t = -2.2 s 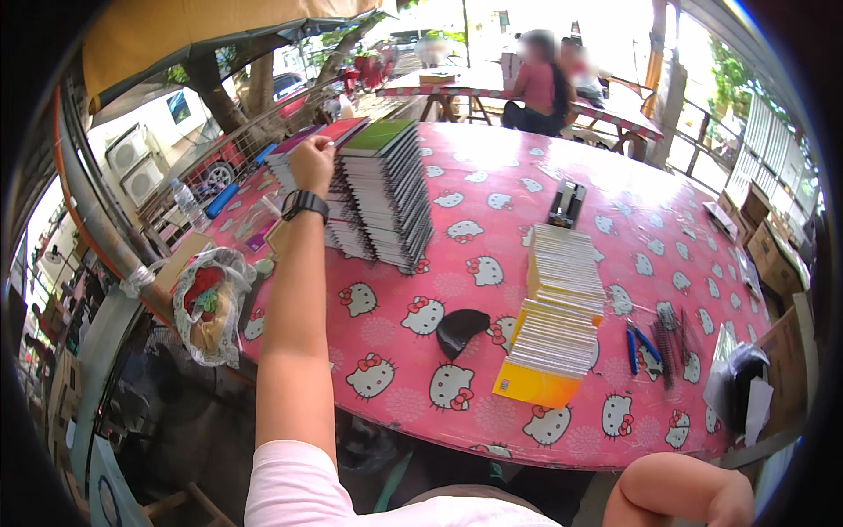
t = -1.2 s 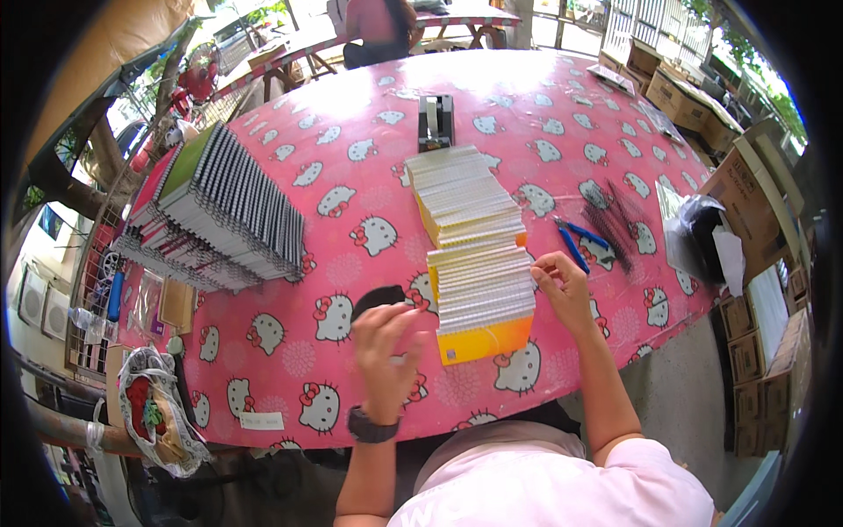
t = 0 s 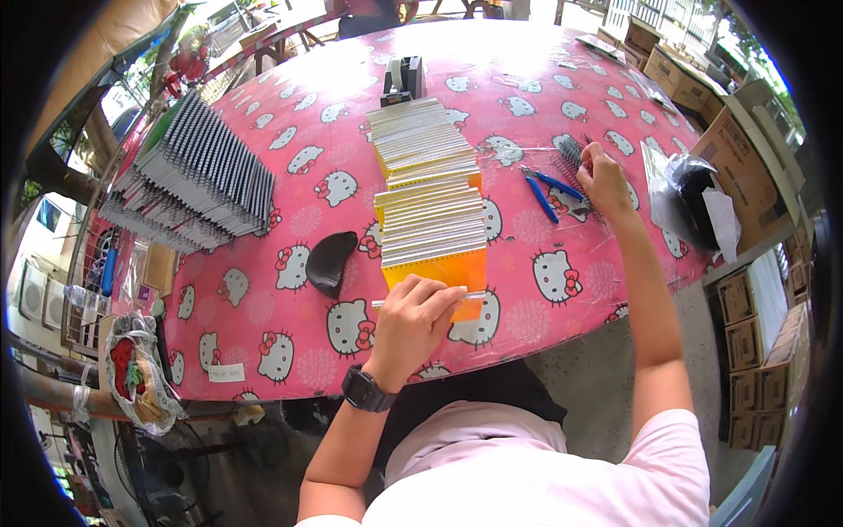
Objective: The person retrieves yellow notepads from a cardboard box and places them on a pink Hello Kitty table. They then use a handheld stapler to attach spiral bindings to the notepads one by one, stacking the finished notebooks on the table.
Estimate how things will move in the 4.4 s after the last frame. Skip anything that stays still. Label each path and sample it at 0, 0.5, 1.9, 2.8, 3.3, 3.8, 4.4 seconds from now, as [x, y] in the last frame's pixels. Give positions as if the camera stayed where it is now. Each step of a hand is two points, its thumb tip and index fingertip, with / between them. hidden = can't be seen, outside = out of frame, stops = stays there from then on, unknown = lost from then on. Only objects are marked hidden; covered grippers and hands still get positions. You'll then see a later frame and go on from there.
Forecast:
black curved handheld tool: [331, 262] [331, 262] [331, 262] [311, 275] [562, 272] [550, 271] [496, 326]
yellow notepad: [435, 302] [432, 308] [428, 313] [431, 310] [428, 317] [437, 322] [432, 330]
dark spiral binding coil: [580, 158] [518, 296] [513, 307] [513, 319] [517, 332] [516, 339] [503, 348]
left hand: [457, 304]/[462, 292] [463, 314]/[465, 299] [476, 321]/[472, 297] [483, 327]/[485, 307] [483, 336]/[477, 315] [459, 330]/[451, 315] [448, 341]/[436, 287]
right hand: [582, 165]/[585, 158] [511, 307]/[505, 292] [505, 322]/[486, 282] [321, 253]/[302, 243] [571, 284]/[581, 248] [556, 305]/[552, 267] [495, 340]/[479, 318]

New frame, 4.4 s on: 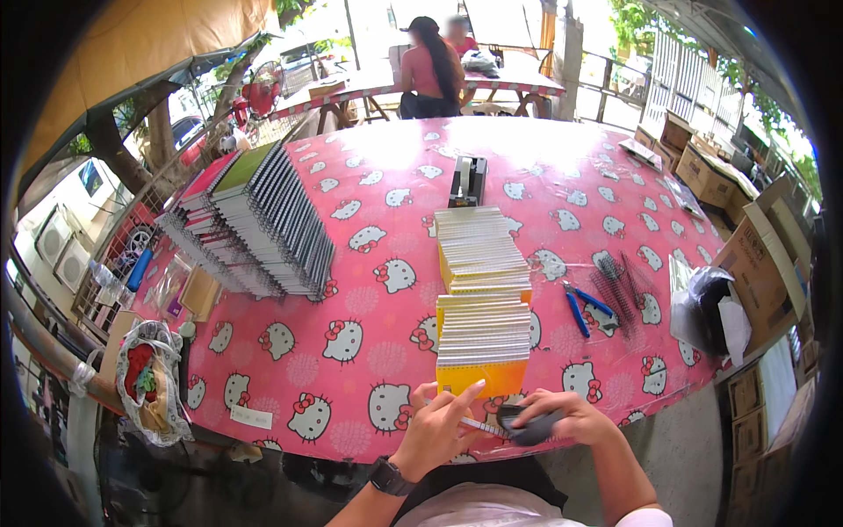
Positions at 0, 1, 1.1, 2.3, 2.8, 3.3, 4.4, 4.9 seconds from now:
black curved handheld tool: [529, 426] [490, 409] [494, 413] [570, 359] stops
yellow notepad: [469, 422] [467, 416] [467, 415] [500, 401] [490, 396] [473, 400] [258, 388] [258, 388]
yellow notepad: [482, 378] [482, 378] [482, 378] [482, 378] [482, 378] [482, 378] [467, 386] [449, 382]
dark spiral binding coil: [529, 444] [503, 432] [503, 433] [503, 399] [491, 390] [472, 395] [243, 385] [243, 385]
left hand: [480, 432]/[482, 386] [438, 414]/[435, 391] [438, 413]/[435, 390] [469, 399]/[472, 379] [466, 397]/[466, 387] [457, 399]/[448, 390] [368, 392]/[339, 358] [424, 387]/[410, 372]
right hand: [526, 437]/[513, 417] [495, 424]/[483, 404] [502, 426]/[484, 407] [517, 396]/[526, 366] [470, 399]/[483, 384] [460, 401]/[462, 388] [494, 386]/[492, 375] [516, 423]/[523, 394]

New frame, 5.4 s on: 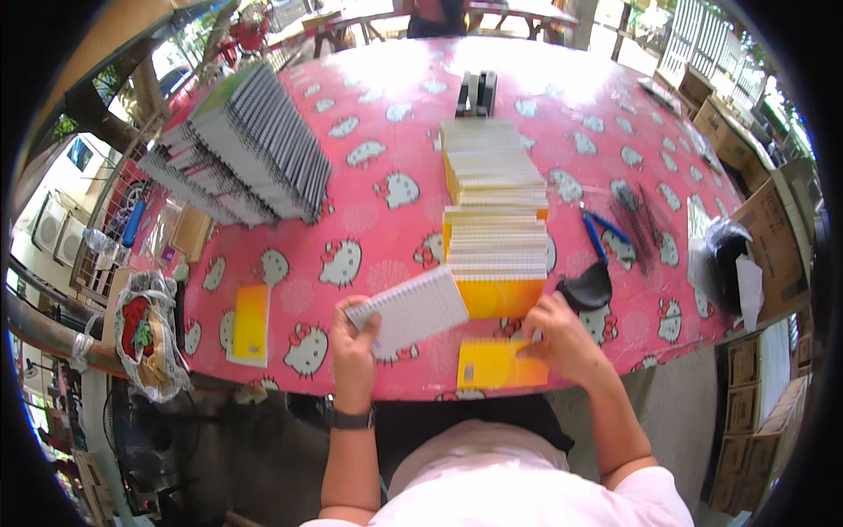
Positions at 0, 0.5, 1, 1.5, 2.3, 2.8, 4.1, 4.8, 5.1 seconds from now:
black curved handheld tool: [586, 287] [586, 287] [586, 287] [586, 287] [586, 287] [586, 287] [586, 287] [586, 287] [569, 288]
yellow notepad: [408, 311] [477, 332] [470, 343] [471, 342] [468, 343] [471, 339] [472, 345] stops
dark spiral binding coil: hidden hidden hidden hidden [636, 202] [546, 342] [540, 361] [547, 370] [555, 376]
left hand: [375, 313]/[366, 302] [452, 350]/[445, 335] [456, 350]/[448, 330] [479, 352]/[500, 338] [495, 350]/[501, 337] [506, 353]/[510, 339] [515, 366]/[523, 347] [516, 369]/[514, 355] [517, 367]/[516, 352]
right hand: [523, 358]/[527, 338] [497, 327]/[521, 303] [496, 329]/[499, 320] [625, 223]/[629, 223] [636, 233]/[635, 206] [547, 354]/[529, 334] [532, 374]/[525, 324] [549, 342]/[556, 310] [554, 306]/[580, 270]

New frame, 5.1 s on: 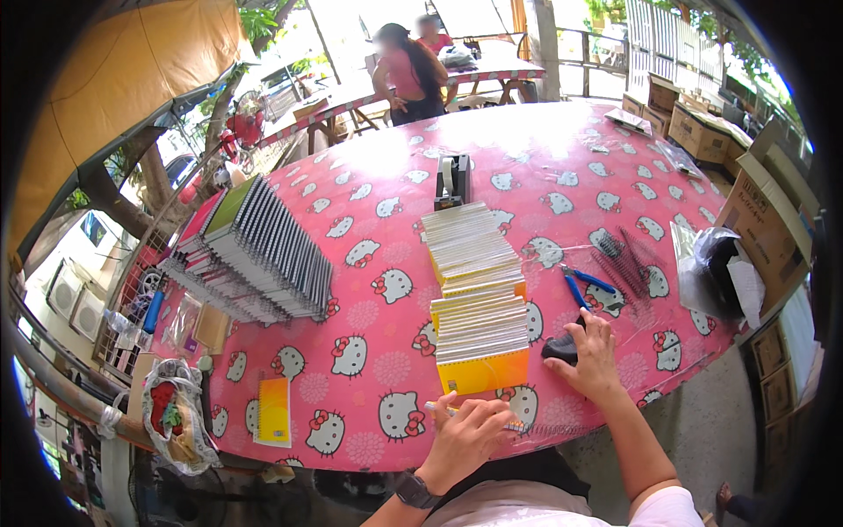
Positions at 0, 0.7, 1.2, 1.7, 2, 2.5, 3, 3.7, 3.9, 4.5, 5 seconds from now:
black curved handheld tool: [561, 347] [540, 423] [514, 427] [503, 420] [496, 408] [511, 411] [580, 341] stops
yellow notepad: [472, 416] [475, 420] [472, 421] [469, 420] [473, 419] [480, 421] [496, 419] [483, 426] [473, 426] [275, 420] [285, 407]
dark spiral binding coil: [551, 431] [527, 435] [521, 445] [514, 439] [508, 430] [498, 426] [507, 410] [490, 410] [475, 412] [272, 403] [301, 405]
left hand: [514, 429]/[511, 415] [496, 434]/[492, 404] [490, 434]/[478, 387] [449, 420]/[441, 395] [447, 420]/[445, 398] [450, 421]/[453, 400] [458, 412]/[456, 399] [466, 415]/[465, 405] [466, 414]/[460, 404] [233, 399]/[237, 392] [291, 381]/[280, 366]
right hand: [550, 366]/[570, 327] [545, 437]/[522, 415] [527, 434]/[509, 416] [503, 434]/[489, 410] [494, 429]/[486, 401] [513, 429]/[505, 391] [534, 387]/[545, 352] [467, 421]/[480, 404] [466, 415]/[472, 406] [525, 383]/[529, 345] [510, 361]/[509, 338]

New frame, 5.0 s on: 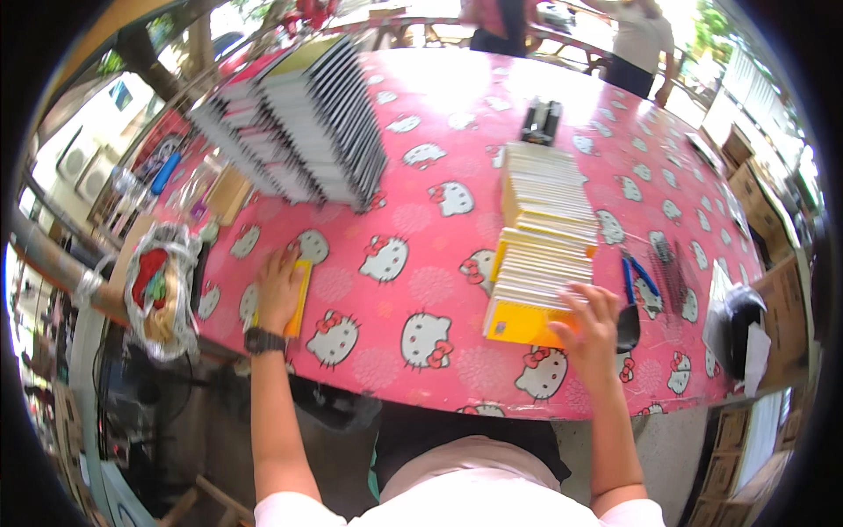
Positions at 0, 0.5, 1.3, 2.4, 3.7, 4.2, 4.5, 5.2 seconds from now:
black curved handheld tool: [627, 328] [627, 328] [627, 328] [627, 328] [612, 332] [582, 392] [570, 393] [542, 388]
yellow notepad: [529, 325] [514, 332] [516, 367] [512, 361] [500, 368] [498, 373] stops
dark spiral binding coil: hidden hidden [670, 262] [593, 365] [576, 406] [553, 408] stops
left hand: [301, 270]/[293, 250] [501, 337]/[494, 302] [512, 373]/[538, 365] [532, 366]/[543, 354] [547, 400]/[542, 376] [519, 388]/[523, 372] [520, 391]/[516, 376] [516, 391]/[520, 346]
right hand: [559, 321]/[567, 297] [544, 340]/[552, 334] [659, 264]/[658, 263] [575, 369]/[577, 354] [588, 355]/[608, 320] [589, 415]/[556, 387] [578, 417]/[551, 388] [544, 390]/[533, 370]

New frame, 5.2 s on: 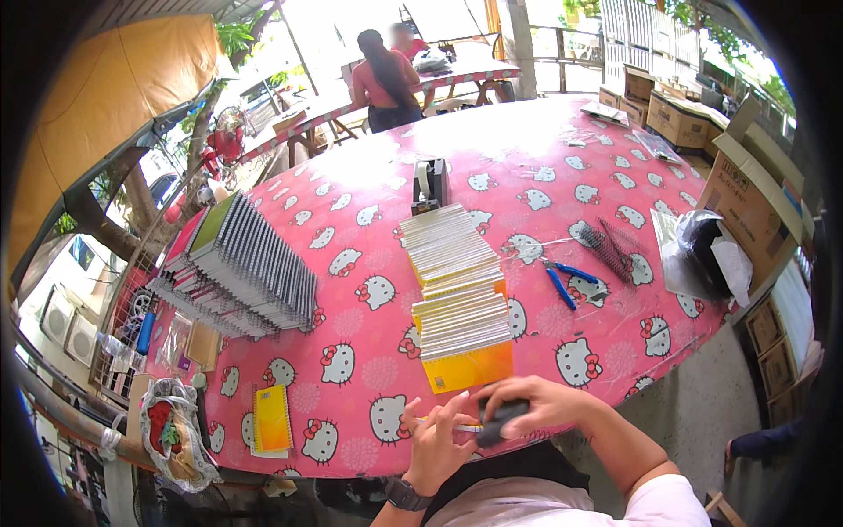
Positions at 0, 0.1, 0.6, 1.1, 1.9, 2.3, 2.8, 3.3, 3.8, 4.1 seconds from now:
black curved handheld tool: [501, 422] [503, 410] [493, 407] [477, 415] [560, 353] [565, 350] stops
yellow notepad: [464, 427] [462, 425] [465, 423] [471, 428] [490, 433] [465, 444] [456, 437] [435, 435] [411, 437] [373, 439]
dark spiral binding coil: [528, 432] [528, 432] [521, 431] [489, 433] [498, 423] [461, 428] [452, 423] [435, 419] [410, 423] [368, 425]
left hand: [485, 432]/[461, 397] [469, 425]/[436, 389] [436, 422]/[425, 403] [434, 425]/[426, 405] [448, 421]/[452, 409] [443, 430]/[439, 418] [437, 428]/[436, 419] [427, 424]/[426, 417] [407, 429]/[403, 421] [368, 426]/[355, 411]
right hand: [500, 423]/[492, 409] [512, 421]/[492, 409] [491, 421]/[476, 409] [476, 418]/[463, 413] [549, 372]/[560, 341] [461, 443]/[456, 425] [456, 434]/[449, 417] [417, 429]/[427, 412] [396, 437]/[412, 417] [361, 436]/[368, 415]

